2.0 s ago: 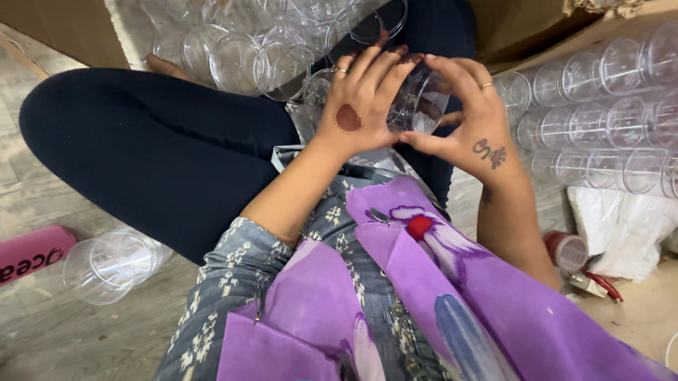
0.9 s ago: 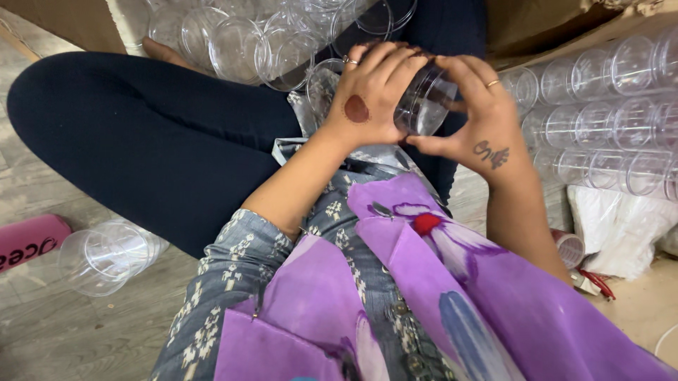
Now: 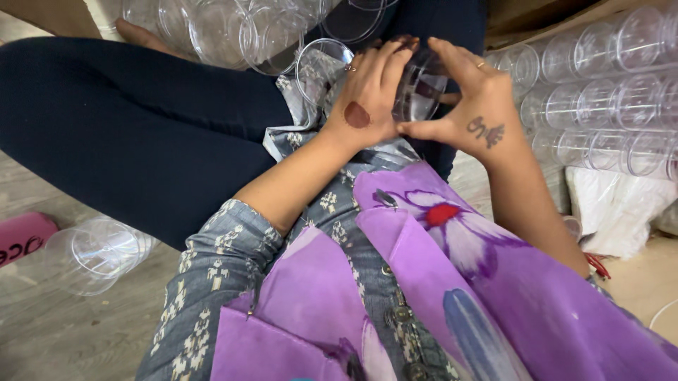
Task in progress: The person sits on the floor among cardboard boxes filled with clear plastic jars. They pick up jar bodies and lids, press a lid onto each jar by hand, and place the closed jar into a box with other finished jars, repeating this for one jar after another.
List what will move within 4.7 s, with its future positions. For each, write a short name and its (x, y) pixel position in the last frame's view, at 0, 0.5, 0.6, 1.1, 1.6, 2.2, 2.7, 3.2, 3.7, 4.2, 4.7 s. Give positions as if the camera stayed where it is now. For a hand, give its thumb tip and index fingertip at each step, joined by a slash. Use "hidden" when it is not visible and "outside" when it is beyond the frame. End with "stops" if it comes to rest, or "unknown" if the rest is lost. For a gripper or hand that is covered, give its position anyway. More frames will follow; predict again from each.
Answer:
clear plastic jar: (408, 87) (446, 107) (456, 98) (495, 113) (541, 77) (544, 67) stops
clear round lid: (426, 89) (458, 103) (472, 98) (500, 109) (551, 74) (554, 64) stops
clear plastic jar: hidden hidden hidden hidden hidden hidden hidden outside outside (352, 87) outside
clear round lid: hidden hidden hidden hidden hidden hidden hidden outside (459, 28) (463, 89) (400, 80)
left hand: (411, 113)/(410, 45) (427, 128)/(416, 33) (422, 144)/(400, 33) (405, 115)/(411, 77) (400, 92)/(405, 82) (401, 89)/(407, 80) (297, 72)/(287, 29) outside outside (365, 143)/(364, 25) (335, 30)/outside
right hand: (404, 125)/(434, 39) (457, 90)/(440, 53) (465, 87)/(441, 68) (485, 115)/(470, 98) (544, 87)/(513, 87) (530, 95)/(509, 107) (312, 23)/outside (318, 44)/outside (430, 40)/outside (436, 159)/(492, 20) (398, 137)/(389, 42)

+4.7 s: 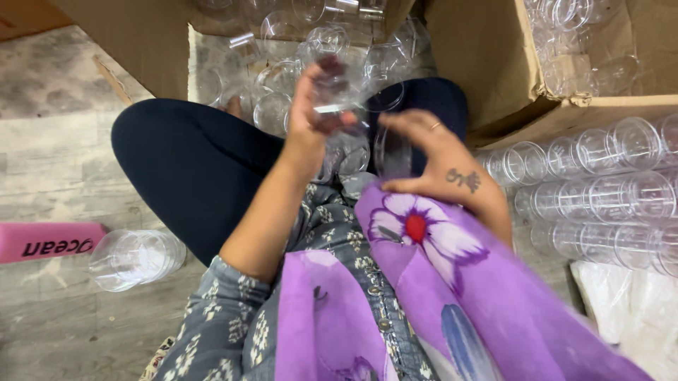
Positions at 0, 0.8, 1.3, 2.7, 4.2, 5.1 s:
clear plastic jar: (337, 95) (368, 138) (374, 148) (384, 176) (543, 166) (543, 166)
clear round lid: (390, 150) (399, 148) (404, 155) (413, 180) (551, 164) (551, 164)
left hand: (345, 113)/(329, 56) (368, 170)/(362, 84) (381, 181)/(367, 92) (402, 212)/(385, 131) (391, 198)/(387, 139) (379, 184)/(371, 130)
right hand: (388, 194)/(382, 123) (374, 198)/(409, 111) (379, 203)/(418, 117) (404, 224)/(414, 131) (473, 165)/(536, 187) (471, 187)/(527, 200)

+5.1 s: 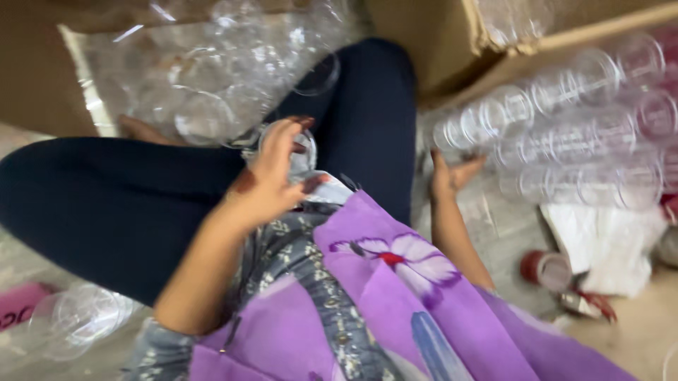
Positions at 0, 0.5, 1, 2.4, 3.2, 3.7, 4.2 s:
clear plastic jar: hidden hidden (117, 4) (316, 180) (317, 186) (445, 185) (466, 166)
clear round lid: (316, 73) (316, 73) (311, 73) (347, 186) (346, 182) (451, 183) (472, 164)
left hand: (324, 178)/(301, 119) (151, 47)/outside (166, 46)/outside (330, 195)/(316, 123) (328, 188)/(312, 122) (328, 176)/(306, 130) (321, 168)/(306, 128)
right hand: (433, 145)/(491, 147) (329, 115)/(355, 64) (308, 91)/(314, 79) (338, 221)/(348, 139) (335, 222)/(344, 135) (430, 199)/(462, 161) (454, 177)/(482, 164)

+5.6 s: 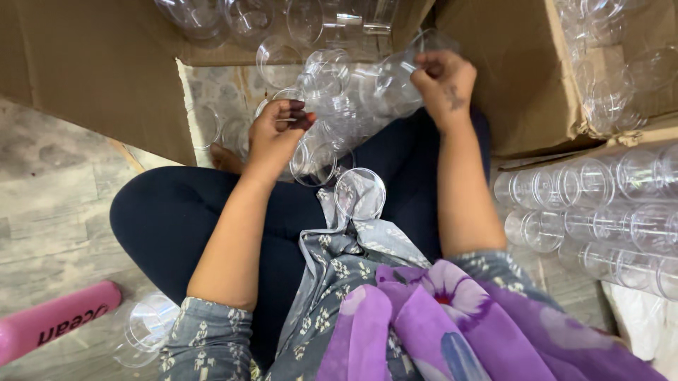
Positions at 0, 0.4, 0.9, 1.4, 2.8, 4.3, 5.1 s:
clear plastic jar: (396, 85) (324, 161) (311, 158) (307, 162) (319, 116) (370, 210) (411, 261)
clear round lid: (432, 53) (312, 113) (274, 109) (363, 79) (339, 111) (403, 223) (455, 288)
left hand: (313, 119)/(302, 103) (320, 142)/(295, 96) (287, 104)/(261, 101) (292, 123)/(284, 81) (337, 140)/(307, 86) (387, 242)/(366, 173) (417, 283)/(406, 220)
right hand: (414, 76)/(416, 62) (331, 144)/(311, 98) (345, 126)/(341, 78) (369, 92)/(379, 55) (350, 143)/(337, 77) (395, 239)/(392, 164) (431, 293)/(435, 204)

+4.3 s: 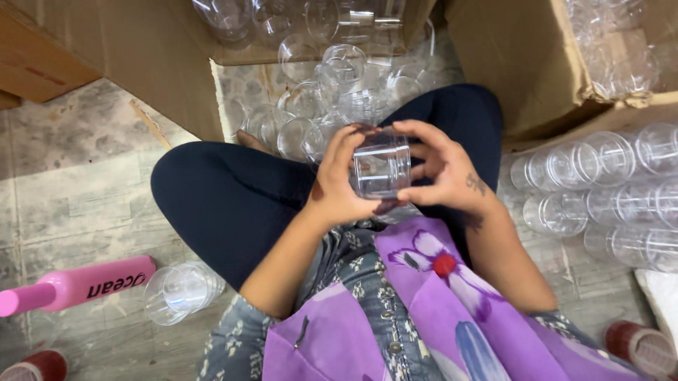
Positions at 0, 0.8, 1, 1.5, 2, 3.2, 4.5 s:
clear plastic jar: (376, 166) (410, 202) (420, 200) (610, 245) (591, 225) hidden (573, 217)
clear round lid: (403, 165) (441, 205) (451, 203) (627, 248) (604, 225) hidden (582, 218)
clear plastic jar: hidden (334, 148) (334, 148) (334, 148) (333, 136) (338, 122) (340, 119)
left hand: (394, 201)/(372, 133) (422, 237)/(407, 165) (424, 240)/(422, 159) (345, 140)/(308, 109) (343, 140)/(322, 106) (312, 110)/(338, 107) (330, 114)/(338, 101)
right hand: (402, 199)/(398, 127) (434, 241)/(436, 156) (434, 236)/(450, 149) (576, 256)/(649, 226) (560, 232)/(613, 224) (425, 77)/(430, 69) (381, 133)/(402, 58)

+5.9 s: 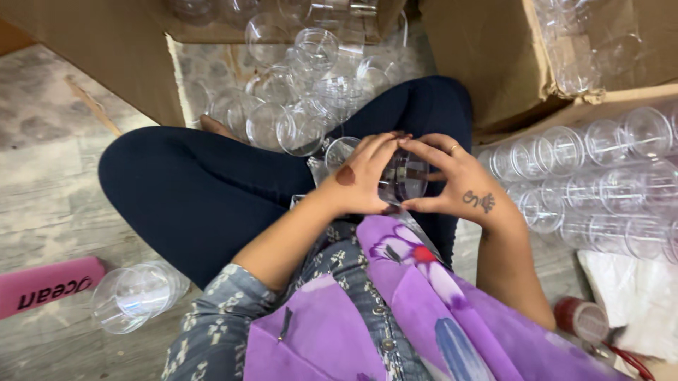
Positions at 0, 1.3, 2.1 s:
clear plastic jar: (392, 176) (543, 178) (557, 210)
clear round lid: (413, 176) (568, 185) (569, 210)
left hand: (402, 208)/(402, 139) (406, 198)/(391, 128) (401, 184)/(397, 134)
right hand: (406, 209)/(403, 143) (512, 204)/(589, 154) (576, 210)/(571, 219)

